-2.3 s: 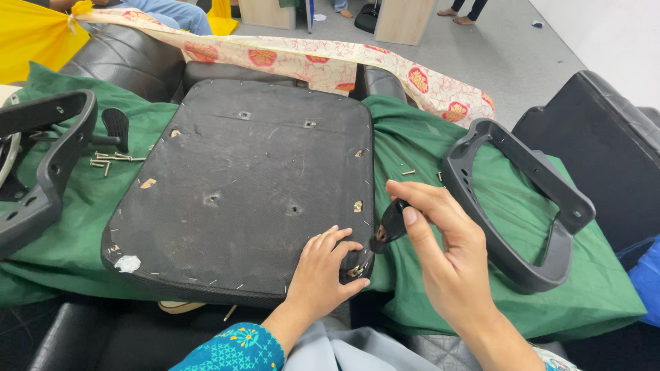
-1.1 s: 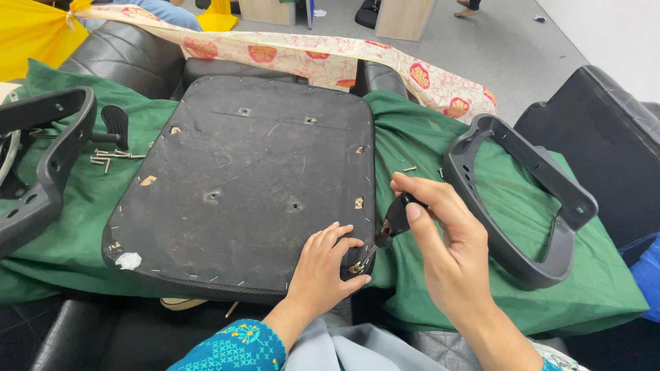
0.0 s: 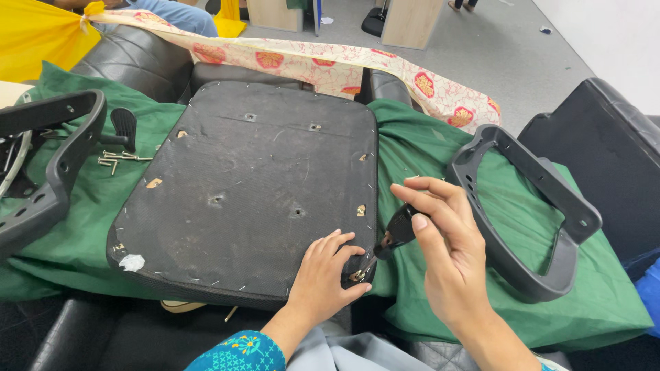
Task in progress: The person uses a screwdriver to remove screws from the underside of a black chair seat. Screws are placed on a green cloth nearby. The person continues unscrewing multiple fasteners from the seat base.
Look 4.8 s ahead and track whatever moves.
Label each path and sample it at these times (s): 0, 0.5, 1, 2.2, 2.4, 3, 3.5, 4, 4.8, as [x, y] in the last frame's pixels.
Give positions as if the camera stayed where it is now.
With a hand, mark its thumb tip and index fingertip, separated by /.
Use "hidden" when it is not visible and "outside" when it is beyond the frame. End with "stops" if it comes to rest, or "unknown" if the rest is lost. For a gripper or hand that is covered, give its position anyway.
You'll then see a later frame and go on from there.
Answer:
right hand: [421, 219]/[400, 194] [412, 215]/[395, 188] [397, 216]/[389, 199] [397, 215]/[389, 196] [390, 218]/[386, 200] [392, 219]/[386, 201] [399, 214]/[386, 193] [408, 210]/[390, 184] [396, 217]/[388, 196]

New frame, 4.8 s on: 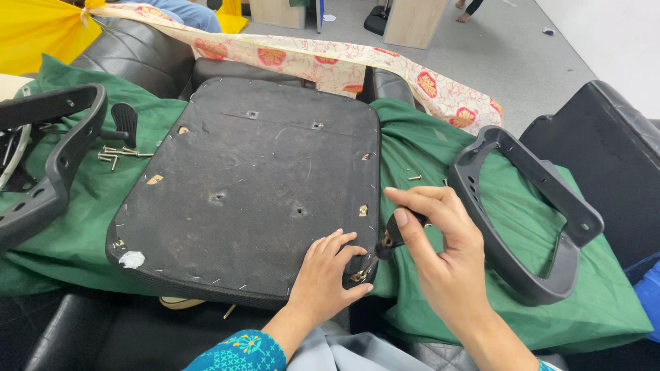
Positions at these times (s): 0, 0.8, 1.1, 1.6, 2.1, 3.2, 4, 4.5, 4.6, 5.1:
right hand: [400, 217]/[393, 196] [397, 220]/[393, 202] [421, 220]/[399, 197] [397, 220]/[392, 202] [400, 215]/[394, 190] [417, 212]/[399, 188] [413, 216]/[400, 195] [421, 218]/[397, 196] [421, 215]/[398, 193] [410, 215]/[397, 194]

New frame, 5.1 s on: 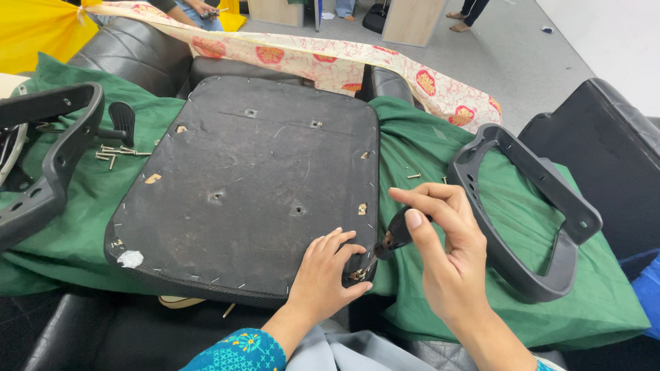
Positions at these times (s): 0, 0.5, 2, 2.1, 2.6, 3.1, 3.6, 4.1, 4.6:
right hand: [410, 213]/[397, 193] [398, 219]/[393, 201] [422, 218]/[402, 193] [418, 211]/[400, 188] [418, 217]/[397, 196] [412, 214]/[397, 189] [401, 215]/[394, 196] [405, 213]/[399, 195] [409, 215]/[398, 192]

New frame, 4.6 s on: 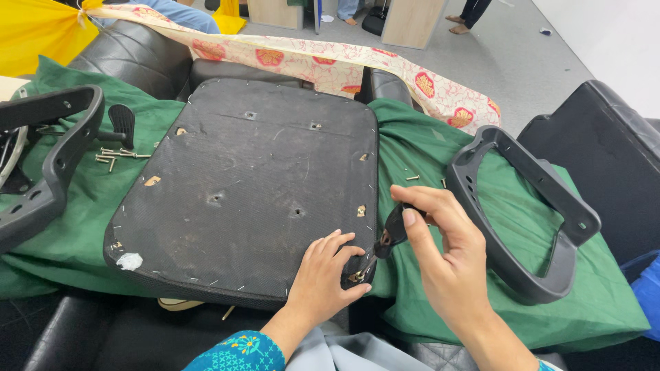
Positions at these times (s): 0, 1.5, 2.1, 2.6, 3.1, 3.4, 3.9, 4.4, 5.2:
right hand: [408, 216]/[397, 194] [398, 218]/[388, 199] [400, 218]/[387, 198] [412, 216]/[388, 191] [412, 222]/[390, 198] [395, 218]/[387, 197] [405, 217]/[392, 194] [414, 223]/[394, 197] [404, 221]/[391, 197]

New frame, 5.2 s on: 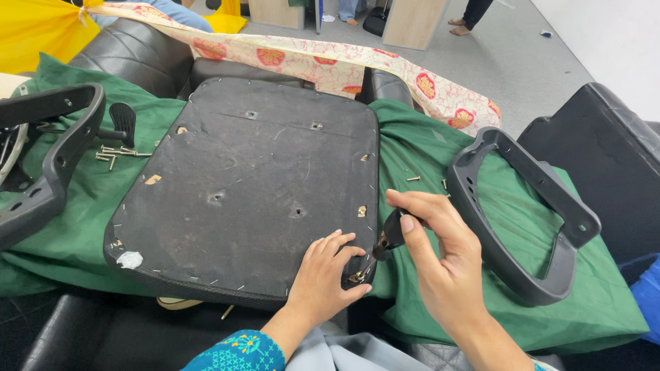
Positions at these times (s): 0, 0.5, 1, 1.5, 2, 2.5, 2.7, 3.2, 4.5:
right hand: [406, 222]/[393, 197] [420, 225]/[399, 198] [406, 223]/[397, 199] [402, 227]/[398, 207] [403, 229]/[395, 206] [417, 225]/[398, 199] [406, 224]/[396, 202] [415, 222]/[399, 197] [415, 223]/[400, 198]

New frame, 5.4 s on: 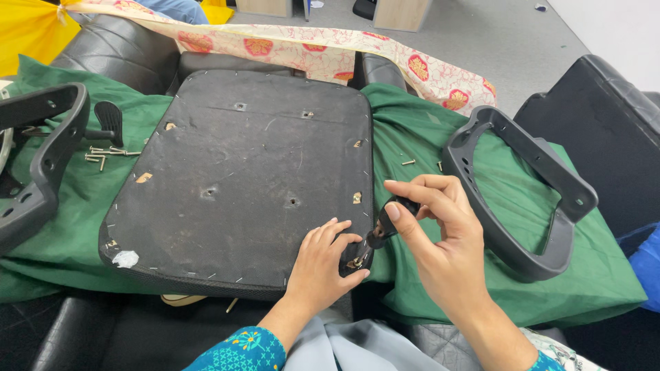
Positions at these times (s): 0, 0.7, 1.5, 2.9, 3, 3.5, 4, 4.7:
right hand: [391, 210]/[390, 185] [396, 208]/[391, 188] [413, 209]/[392, 189] [411, 206]/[394, 183] [405, 207]/[391, 187] [408, 212]/[388, 188] [396, 210]/[386, 188] [410, 213]/[390, 190]

